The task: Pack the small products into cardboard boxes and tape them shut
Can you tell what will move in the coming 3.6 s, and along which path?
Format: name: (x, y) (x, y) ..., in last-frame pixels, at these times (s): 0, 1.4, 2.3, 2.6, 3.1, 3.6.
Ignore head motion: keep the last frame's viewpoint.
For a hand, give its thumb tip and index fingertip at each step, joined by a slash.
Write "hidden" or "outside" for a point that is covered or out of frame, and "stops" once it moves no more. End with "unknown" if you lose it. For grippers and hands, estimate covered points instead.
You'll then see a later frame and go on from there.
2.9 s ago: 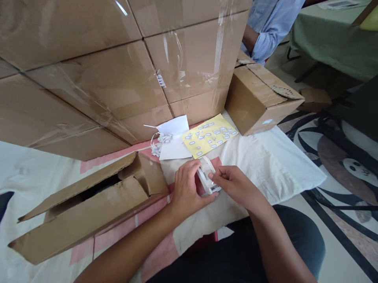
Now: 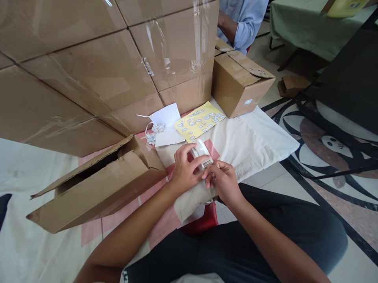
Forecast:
strip of clear tape: hidden hidden hidden hidden (191, 176) (102, 251)
left hand: (209, 168)/(209, 158) (208, 167)/(206, 166) (207, 167)/(203, 161) (208, 167)/(202, 161) (185, 165)/(182, 165) (108, 265)/(120, 220)
right hand: (207, 166)/(217, 176) (205, 166)/(217, 177) (207, 168)/(214, 180) (209, 171)/(216, 182) (197, 180)/(208, 196) (126, 252)/(137, 256)

